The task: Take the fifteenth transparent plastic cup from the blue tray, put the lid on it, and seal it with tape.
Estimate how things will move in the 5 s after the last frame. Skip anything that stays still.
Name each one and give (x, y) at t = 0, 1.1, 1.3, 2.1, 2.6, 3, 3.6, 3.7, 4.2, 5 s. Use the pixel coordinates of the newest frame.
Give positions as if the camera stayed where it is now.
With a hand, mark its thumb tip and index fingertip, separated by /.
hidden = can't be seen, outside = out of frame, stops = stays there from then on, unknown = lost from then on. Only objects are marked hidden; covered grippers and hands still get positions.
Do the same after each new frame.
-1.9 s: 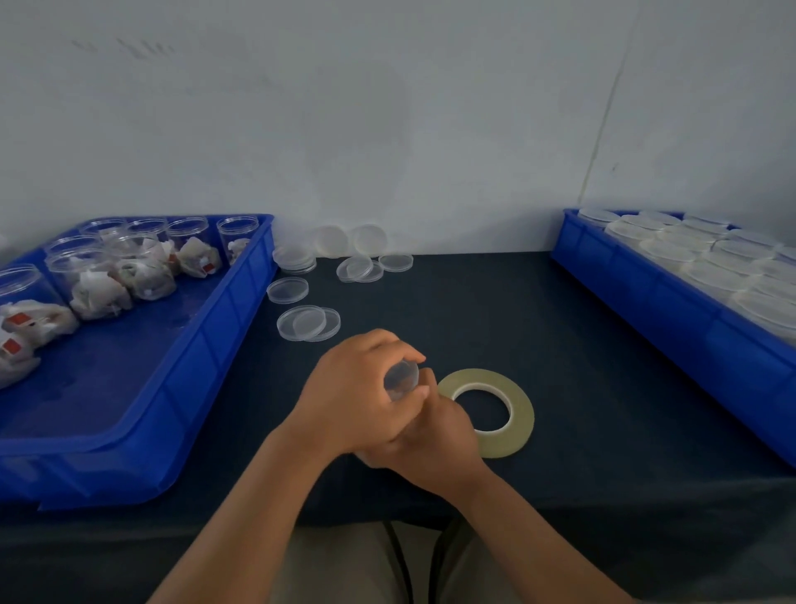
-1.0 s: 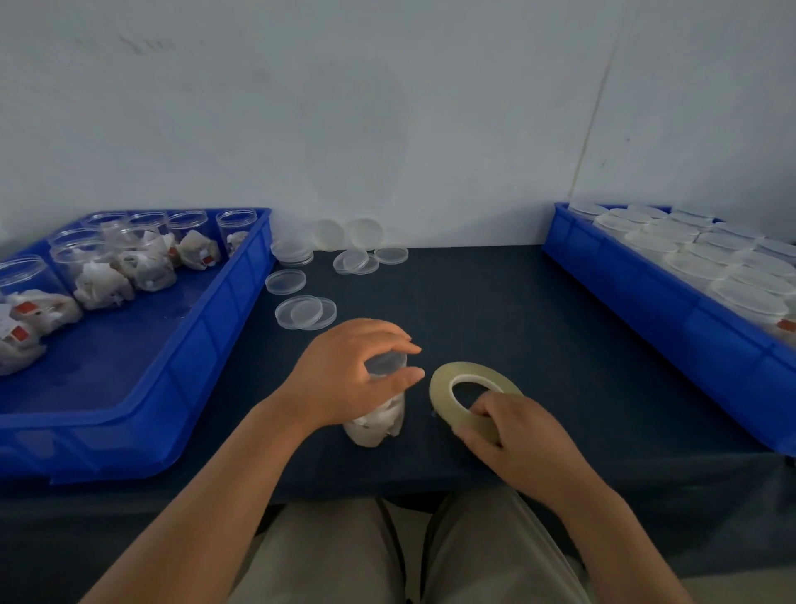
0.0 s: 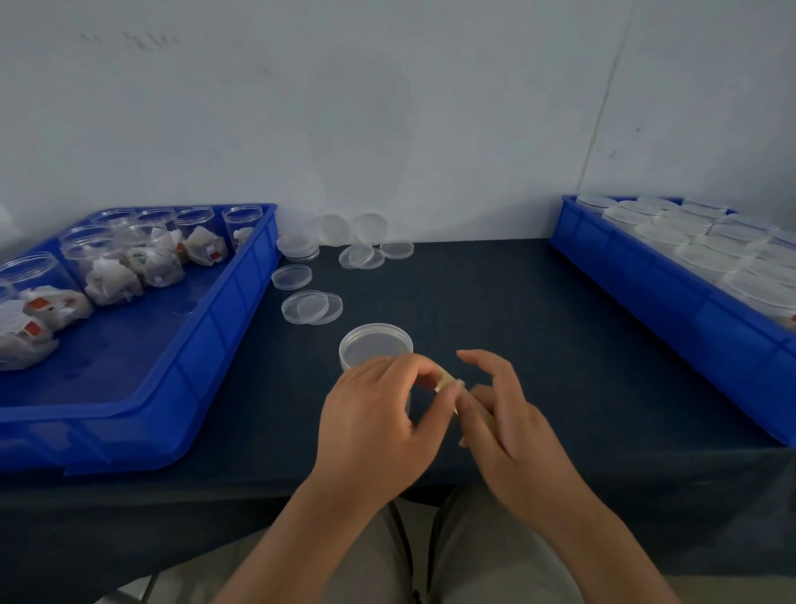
roll of yellowish tape: (468, 401) hidden hidden (433, 374) (435, 373) hidden hidden hidden (440, 377) (429, 360)
clear plastic cup of tea bags: (377, 377) (381, 392) (386, 387) (389, 386) (385, 384) (383, 389) (380, 399) (379, 397) (384, 384) (367, 392)
round clear plastic lid: (376, 346) (381, 342) (390, 339) (391, 337) (387, 334) (387, 338) (393, 346) (391, 344) (394, 345) (379, 339)
left hand: (448, 378)/(436, 382) (391, 361)/(355, 318) (390, 349)/(356, 297) (401, 349)/(381, 318) (392, 341)/(373, 306) (380, 345)/(378, 315) (367, 333)/(386, 322) (364, 335)/(389, 335) (403, 348)/(377, 320) (347, 317)/(384, 324)
right hand: (460, 403)/(455, 361) (419, 372)/(420, 388) (418, 365)/(416, 376) (407, 358)/(414, 366) (409, 357)/(411, 362) (437, 364)/(429, 355) (417, 352)/(411, 318) (417, 351)/(407, 328) (415, 364)/(417, 339) (403, 352)/(396, 326)

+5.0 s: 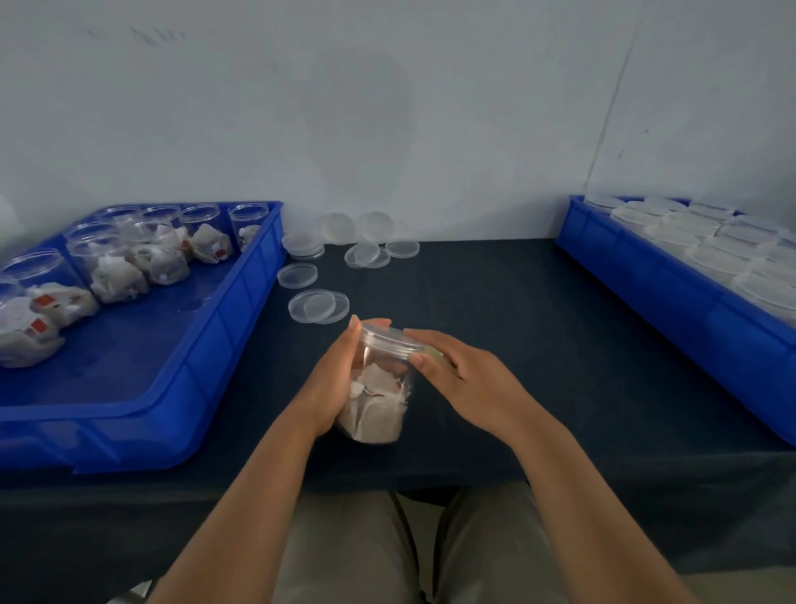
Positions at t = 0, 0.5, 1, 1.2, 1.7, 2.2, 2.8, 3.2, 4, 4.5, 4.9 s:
roll of yellowish tape: (442, 361) (440, 368) (451, 366) (452, 365) (445, 370) (450, 370) (446, 385) (462, 369) (438, 379) (456, 378) (481, 382)
clear plastic cup of tea bags: (378, 392) (379, 381) (378, 397) (382, 394) (377, 383) (380, 405) (381, 398) (369, 395) (377, 397) (375, 399) (391, 410)
round clear plastic lid: (391, 340) (386, 332) (398, 349) (402, 346) (394, 340) (396, 351) (390, 347) (383, 345) (386, 347) (387, 346) (401, 356)
left hand: (358, 317)/(394, 325) (390, 321)/(374, 312) (377, 318)/(402, 354) (376, 316)/(383, 338) (408, 330)/(382, 315) (365, 318)/(400, 342) (407, 346)/(380, 316) (382, 333)/(380, 310) (414, 354)/(376, 316) (381, 338)/(386, 319) (428, 379)/(392, 339)
right hand: (415, 353)/(407, 326) (419, 369)/(419, 329) (429, 360)/(418, 337) (431, 356)/(424, 341) (429, 371)/(428, 340) (426, 367)/(417, 340) (424, 388)/(425, 348) (444, 367)/(437, 333) (418, 370)/(414, 347) (440, 373)/(425, 376) (447, 369)/(444, 393)

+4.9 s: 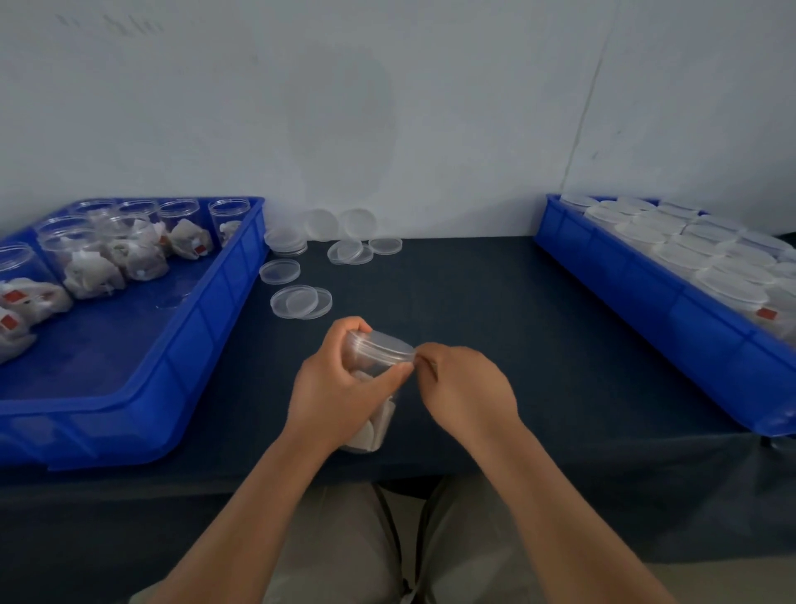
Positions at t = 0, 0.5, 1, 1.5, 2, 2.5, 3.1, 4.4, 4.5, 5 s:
roll of yellowish tape: (459, 372) (486, 376) (479, 358) stops
clear plastic cup of tea bags: (372, 400) (358, 387) (361, 391) (361, 393) (352, 393) (357, 392) (390, 396) outside outside outside
round clear plastic lid: (382, 347) (366, 336) (362, 337) (361, 339) (351, 340) (357, 338) (400, 342) outside outside outside
left hand: (408, 369)/(373, 331) (390, 353)/(358, 317) (377, 357)/(355, 327) (376, 360)/(354, 327) (359, 353)/(350, 328) (338, 334)/(351, 322) (348, 342)/(393, 354) (360, 344)/(392, 375) (363, 346)/(394, 375) (371, 360)/(399, 378)
right hand: (427, 360)/(424, 384) (419, 344)/(404, 348) (437, 363)/(434, 341) (409, 349)/(409, 328) (391, 337)/(378, 322) (391, 326)/(379, 322) (378, 358)/(396, 328) (766, 329)/outside (791, 349)/outside (761, 285)/(766, 263)

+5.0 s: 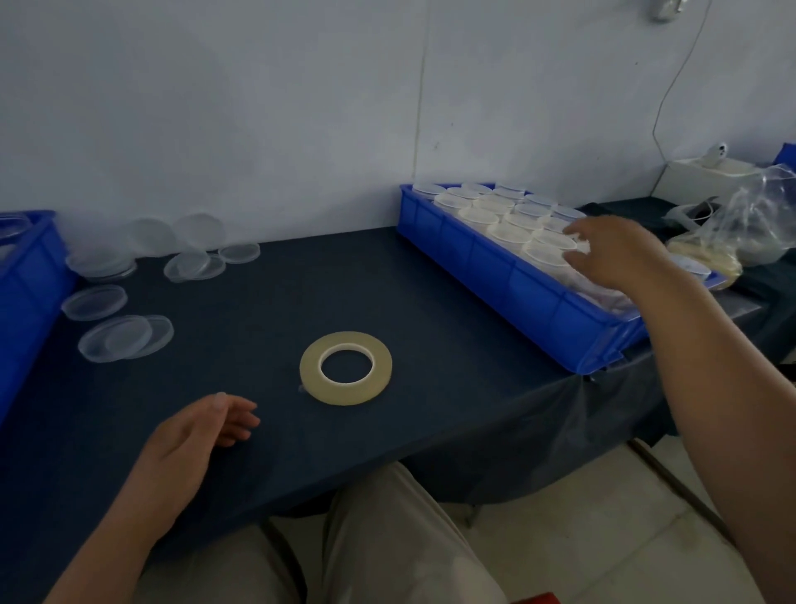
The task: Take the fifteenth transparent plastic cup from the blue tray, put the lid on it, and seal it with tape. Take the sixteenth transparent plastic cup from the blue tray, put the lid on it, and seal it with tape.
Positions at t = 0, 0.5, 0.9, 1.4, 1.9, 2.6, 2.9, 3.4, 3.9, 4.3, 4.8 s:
clear plastic cup of tea bags: outside outside outside outside outside hidden (37, 408) (143, 404) (157, 397) (156, 408) (161, 418)
round clear plastic lid: (114, 338) (114, 338) (114, 338) (114, 338) (114, 338) (114, 338) (114, 338) (114, 336) (136, 326) (192, 348) (223, 364)
left hand: (213, 396)/(254, 407) (231, 400)/(249, 414) (181, 384)/(200, 429) outside outside outside (171, 388)/(161, 350) (132, 321)/(81, 328) (123, 332)/(120, 332) (222, 375)/(216, 298) (268, 388)/(257, 314)
right hand: (564, 252)/(566, 234) (283, 372)/(310, 393) (250, 413)/(274, 439) (247, 425)/(273, 440) (249, 425)/(279, 439) (243, 428)/(275, 439) (210, 452)/(238, 362) (189, 455)/(225, 360) (196, 462)/(217, 362) (197, 456)/(222, 366) (193, 452)/(221, 372)

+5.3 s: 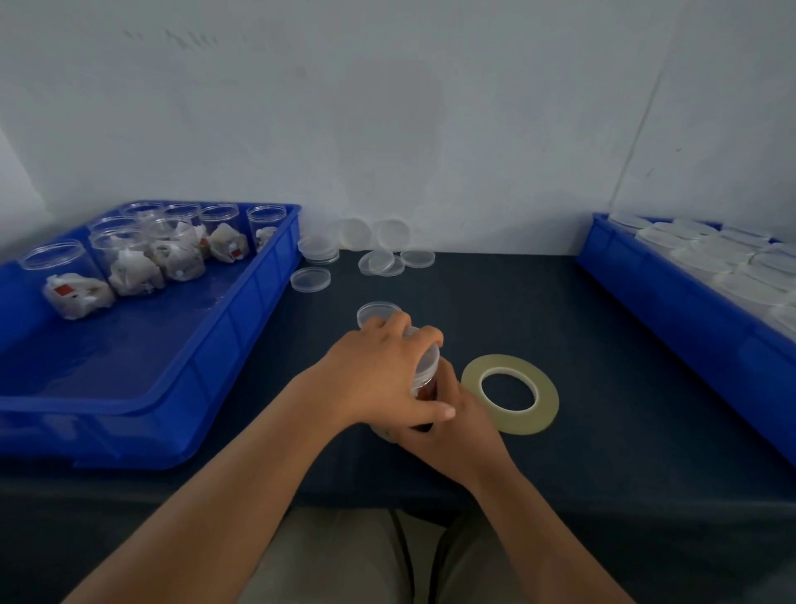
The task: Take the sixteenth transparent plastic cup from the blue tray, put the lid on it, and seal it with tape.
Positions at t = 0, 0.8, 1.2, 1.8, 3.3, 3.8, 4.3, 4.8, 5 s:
roll of yellowish tape: (509, 394) (509, 394) (509, 394) (509, 394) (509, 394) (509, 394) (509, 394) (509, 394) (510, 409)
left hand: (452, 407)/(441, 334) (437, 382)/(461, 363) (445, 370)/(426, 323) (451, 381)/(471, 328) (450, 365)/(435, 306) (468, 366)/(414, 307) (451, 383)/(434, 313) (449, 392)/(441, 314) (464, 386)/(441, 317)
right hand: (384, 422)/(411, 368) (379, 425)/(409, 363) (376, 422)/(408, 376) (380, 421)/(409, 364) (378, 424)/(411, 375) (379, 424)/(412, 375) (382, 419)/(416, 360) (453, 426)/(482, 361) (483, 436)/(507, 440)

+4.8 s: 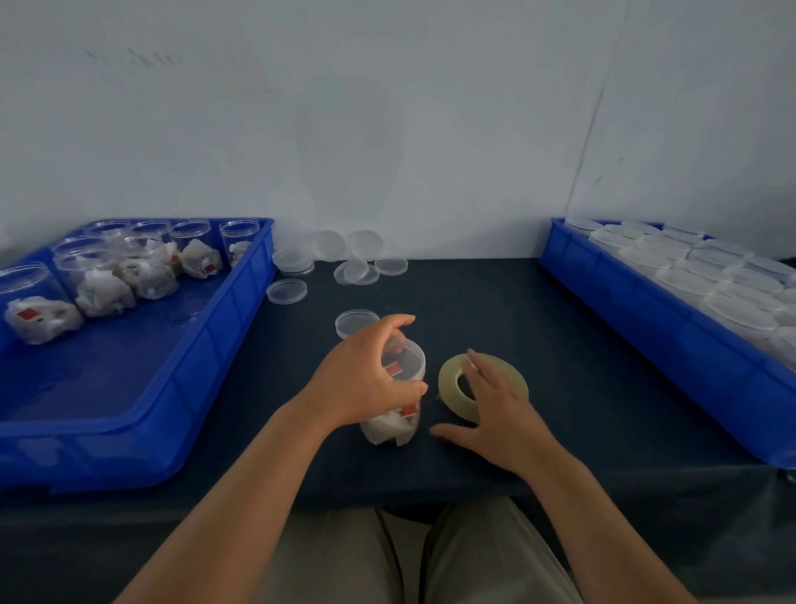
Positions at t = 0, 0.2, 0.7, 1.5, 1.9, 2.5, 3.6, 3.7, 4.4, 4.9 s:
roll of yellowish tape: (483, 387) (484, 403) (493, 397) (474, 407) (446, 409) (460, 415) (477, 428) (478, 428) (478, 412) (476, 423)
clear plastic cup of tea bags: (393, 402) (393, 396) (393, 396) (393, 396) (393, 396) (394, 408) (402, 430) (402, 429) (401, 442) (407, 432)
round clear plastic lid: (392, 360) (390, 361) (390, 361) (390, 361) (390, 361) (394, 363) (415, 380) (413, 377) (421, 389) (426, 384)
left hand: (426, 389)/(415, 317) (440, 382)/(416, 320) (468, 387)/(465, 365) (438, 398)/(439, 404) (413, 404)/(416, 412) (408, 389)/(379, 349) (423, 398)/(400, 356) (418, 394)/(400, 354) (399, 376)/(416, 380) (435, 391)/(412, 354)
right hand: (432, 423)/(456, 360) (460, 429)/(482, 431) (476, 425)/(497, 434) (453, 423)/(463, 398) (451, 421)/(430, 422) (454, 415)/(441, 427) (451, 414)/(436, 410) (451, 416)/(433, 406) (456, 413)/(448, 367) (457, 416)/(446, 381)

